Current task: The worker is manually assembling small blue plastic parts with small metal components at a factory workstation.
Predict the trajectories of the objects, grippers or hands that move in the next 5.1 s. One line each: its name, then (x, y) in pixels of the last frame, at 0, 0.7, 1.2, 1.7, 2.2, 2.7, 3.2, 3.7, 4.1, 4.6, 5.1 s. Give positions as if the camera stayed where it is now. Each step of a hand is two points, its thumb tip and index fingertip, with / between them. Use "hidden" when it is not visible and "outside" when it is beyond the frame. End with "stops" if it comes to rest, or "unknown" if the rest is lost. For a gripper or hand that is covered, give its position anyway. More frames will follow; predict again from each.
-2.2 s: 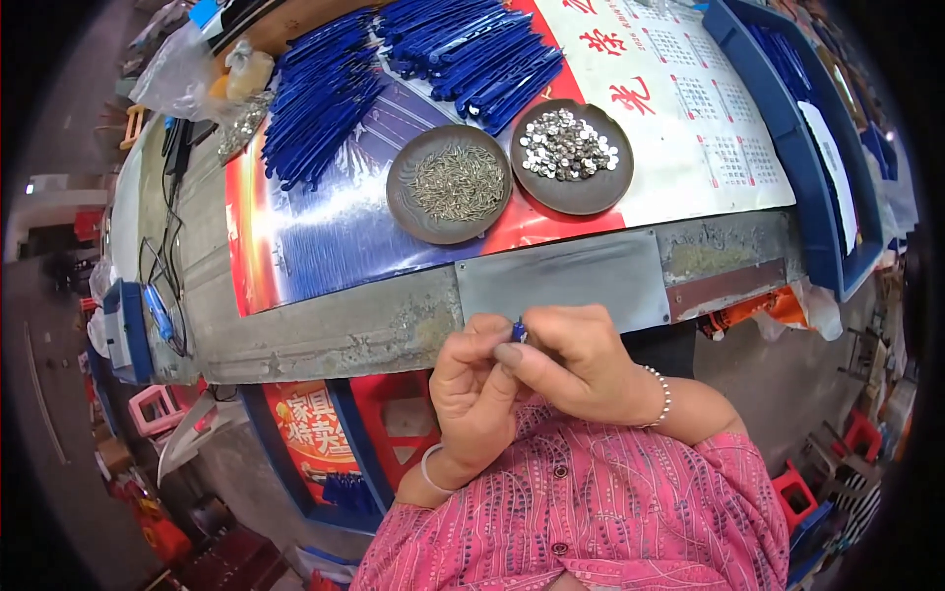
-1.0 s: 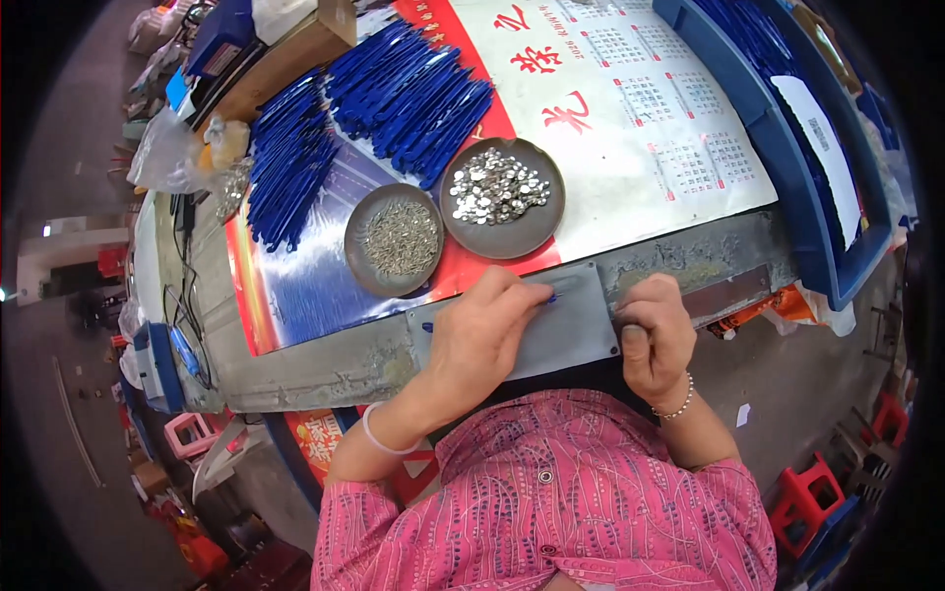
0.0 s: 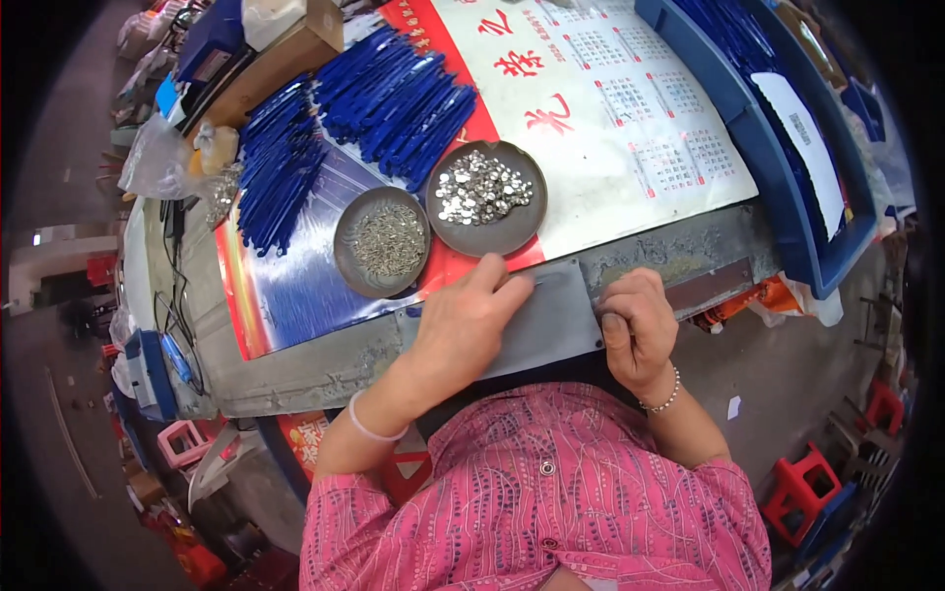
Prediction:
blue plastic strip: (470, 298) (491, 341) (459, 396) (458, 402) (466, 400) (459, 351) (483, 380) (480, 377) (472, 371) (463, 365) (474, 372)
left hand: (506, 302)/(526, 283) (489, 363)/(484, 326) (449, 360)/(469, 331) (455, 367)/(474, 357) (462, 364)/(478, 362) (458, 368)/(457, 341) (478, 397)/(467, 369) (474, 396)/(463, 370) (467, 391)/(459, 374) (466, 390)/(450, 361) (471, 396)/(460, 377)
right hand: (596, 313)/(608, 309) (492, 346)/(501, 335) (495, 327)/(490, 330) (475, 337)/(483, 335) (484, 334)/(496, 334) (472, 340)/(475, 336) (469, 362)/(483, 366) (472, 355)/(482, 354) (468, 362)/(463, 364) (462, 371)/(468, 360) (475, 376)/(479, 370)

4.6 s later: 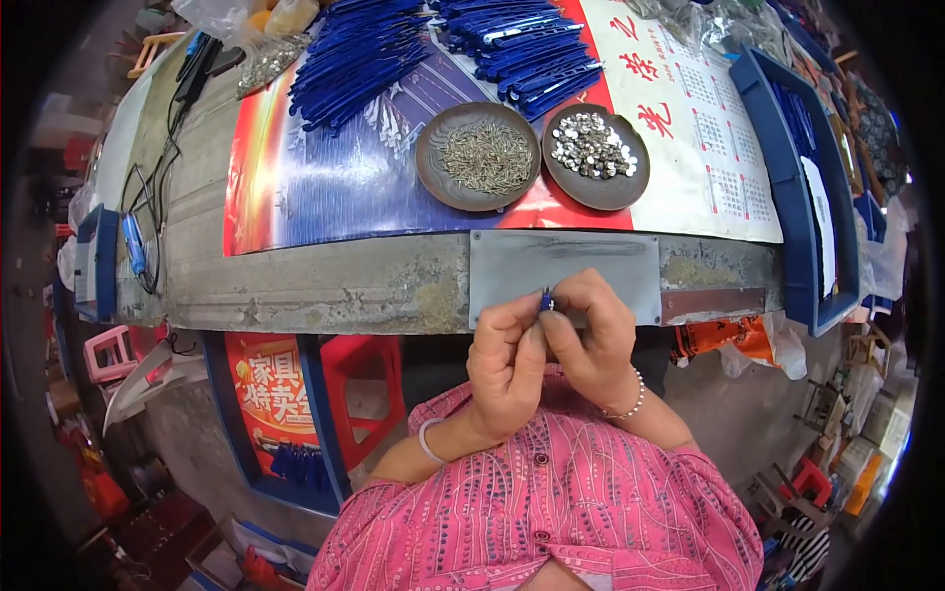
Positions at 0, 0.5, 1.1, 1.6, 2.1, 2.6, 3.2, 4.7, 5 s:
blue plastic strip: (546, 304) (551, 316) (545, 315) (554, 322) (538, 329) (527, 320) (325, 372) hidden hidden
left hand: (538, 334)/(532, 297) (538, 342)/(535, 319) (533, 340)/(529, 320) (538, 349)/(531, 312) (523, 359)/(518, 332) (515, 349)/(509, 327) (327, 390)/(318, 373) outside/(740, 576) unknown
right hand: (542, 311)/(556, 300) (552, 321)/(560, 315) (546, 316)/(556, 310) (532, 321)/(553, 319) (531, 334)/(541, 329) (534, 314)/(531, 316) (507, 297)/(484, 301) (552, 373)/(551, 358) (535, 362)/(532, 346)

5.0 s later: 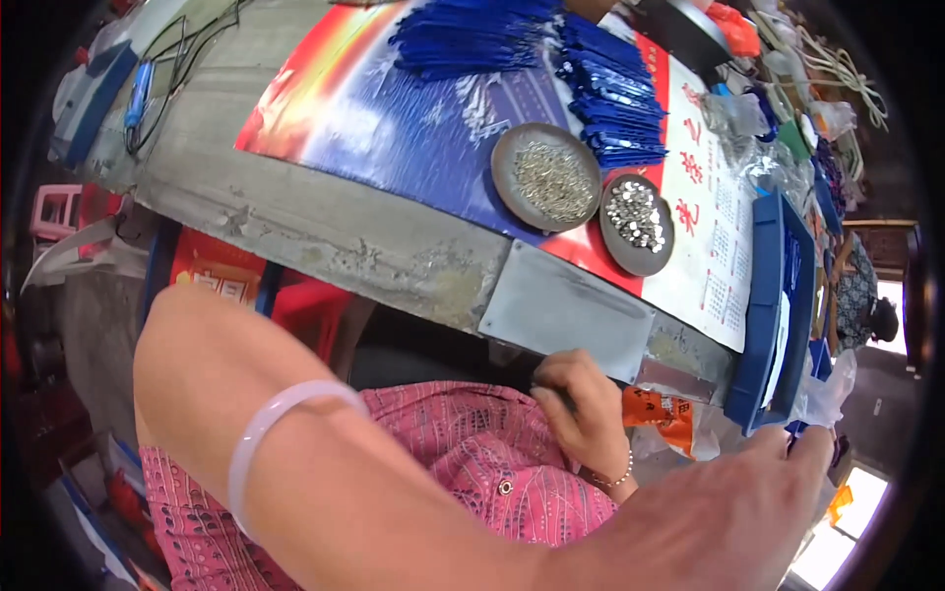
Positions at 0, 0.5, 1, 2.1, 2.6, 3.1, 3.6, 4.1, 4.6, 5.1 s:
blue plastic strip: hidden hidden hidden (444, 234) (446, 242) (489, 303) (486, 324) (486, 333) (514, 338) (539, 341)
left hand: (788, 568)/(819, 441) (532, 139)/(543, 130) (462, 71)/(464, 52) (445, 251)/(438, 224) (438, 259)/(442, 245) (484, 314)/(489, 293) (511, 355)/(526, 338) (514, 367)/(531, 352) (499, 343)/(514, 334) (513, 340)/(546, 326)
right hand: (522, 384)/(528, 369) (606, 342)/(607, 335) (583, 332)/(594, 329) (545, 185)/(550, 166) (548, 162)/(551, 159) (562, 212)/(560, 208) (558, 345)/(556, 339) (560, 362)/(564, 350) (535, 356)/(544, 341) (567, 366)/(583, 337)

